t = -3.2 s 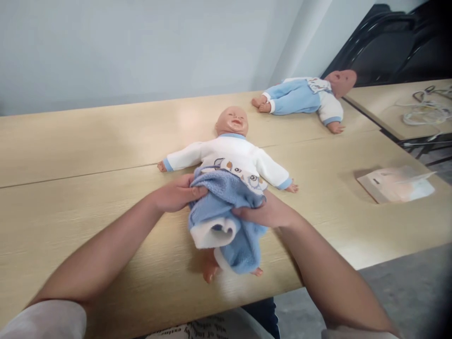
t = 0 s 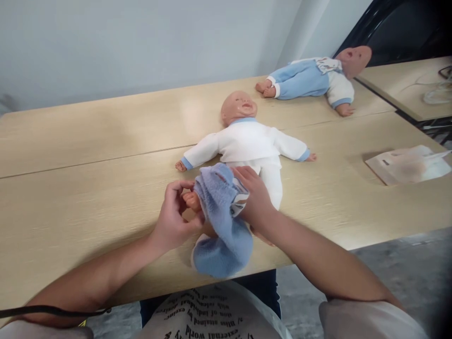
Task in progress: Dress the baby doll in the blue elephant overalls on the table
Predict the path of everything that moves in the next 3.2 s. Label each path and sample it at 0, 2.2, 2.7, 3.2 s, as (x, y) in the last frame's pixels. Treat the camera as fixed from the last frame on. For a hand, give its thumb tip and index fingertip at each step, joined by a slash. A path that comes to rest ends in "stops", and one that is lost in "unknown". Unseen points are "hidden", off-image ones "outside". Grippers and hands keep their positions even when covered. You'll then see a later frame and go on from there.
blue elephant overalls: (220, 218) (242, 205) (240, 205) (252, 225)
baby doll in white top: (247, 157) (244, 170) stops
left hand: (207, 208)/(192, 186) (234, 172)/(237, 156) unknown
right hand: (219, 187)/(214, 182) (278, 148)/(239, 149) (246, 173)/(241, 165) (246, 206)/(226, 194)

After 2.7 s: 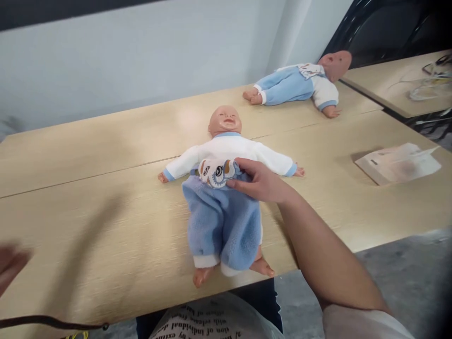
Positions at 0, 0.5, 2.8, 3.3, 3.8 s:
blue elephant overalls: (222, 215) (228, 237) (231, 224) (240, 233) (250, 263)
right hand: (225, 183)/(222, 175) (220, 218)/(203, 206) (243, 215)/(240, 206) (254, 232)/(254, 231) (245, 192)/(243, 197)

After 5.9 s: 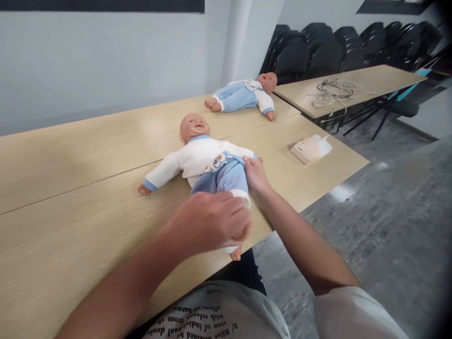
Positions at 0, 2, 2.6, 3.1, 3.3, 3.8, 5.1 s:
blue elephant overalls: hidden (220, 195) (224, 193) (229, 197) (230, 199) (231, 187) (215, 193)
baby doll in white top: (209, 169) (210, 172) (213, 172) (214, 174) (215, 175) (218, 176) (209, 176)
left hand: (239, 217)/(234, 222) (188, 178)/(190, 185) (183, 176)/(186, 170) (212, 201)/(208, 196) (205, 209)/(208, 197) (216, 209)/(210, 214) (188, 195)/(185, 187)

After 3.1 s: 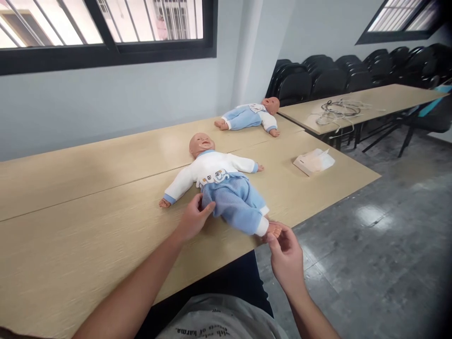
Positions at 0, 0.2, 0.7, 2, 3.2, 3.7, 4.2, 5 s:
blue elephant overalls: (230, 200) (231, 200) (233, 193) (218, 197) (203, 205) (197, 208) (208, 207) (215, 198)
baby doll in white top: (218, 180) (219, 180) (221, 181) (214, 183) (206, 188) (204, 190) (208, 191) (212, 183)
left hand: (215, 202)/(212, 200) (208, 207)/(212, 199) (220, 212)/(214, 216) (195, 196)/(193, 190) (190, 263)/(203, 254) (176, 280)/(209, 260) (205, 287)/(219, 272) (257, 275)/(250, 252)
right hand: (269, 229)/(269, 224) (273, 225)/(271, 225) (282, 188)/(277, 188) (223, 253)/(222, 247) (237, 178)/(233, 182) (219, 194)/(220, 192) (230, 183)/(231, 183) (230, 168)/(234, 172)

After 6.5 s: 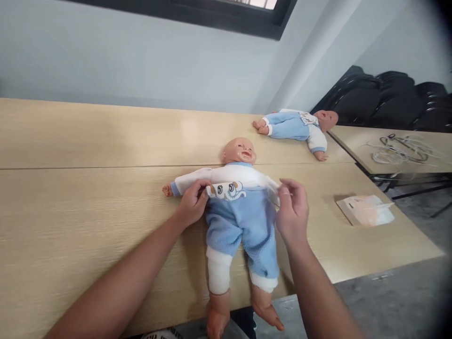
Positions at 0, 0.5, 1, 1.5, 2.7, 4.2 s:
blue elephant overalls: (242, 224) (235, 235) (236, 239) (236, 229) (236, 231) (234, 238)
left hand: (210, 187)/(212, 188) (216, 200)/(219, 197) (216, 197)/(217, 192) (210, 187)/(208, 188) (209, 195)/(210, 192) (210, 198)/(210, 198)
right hand: (282, 188)/(278, 181) (225, 200)/(218, 198) (238, 214)/(231, 212) (228, 183)/(235, 200) (221, 188)/(218, 188) (230, 219)/(226, 223)

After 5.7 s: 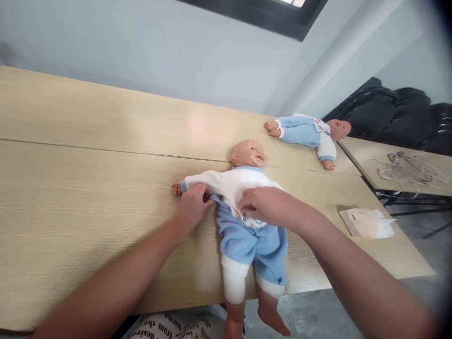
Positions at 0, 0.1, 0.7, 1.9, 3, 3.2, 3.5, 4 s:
baby doll in white top: (249, 208) (249, 208) (249, 208) (247, 209) (245, 217) stops
left hand: (210, 199)/(210, 197) (211, 198)/(212, 196) (215, 194)/(215, 193) (209, 202)/(209, 205) (206, 195)/(203, 196) (207, 197)/(204, 198) (208, 198)/(208, 199) (217, 208)/(211, 219)

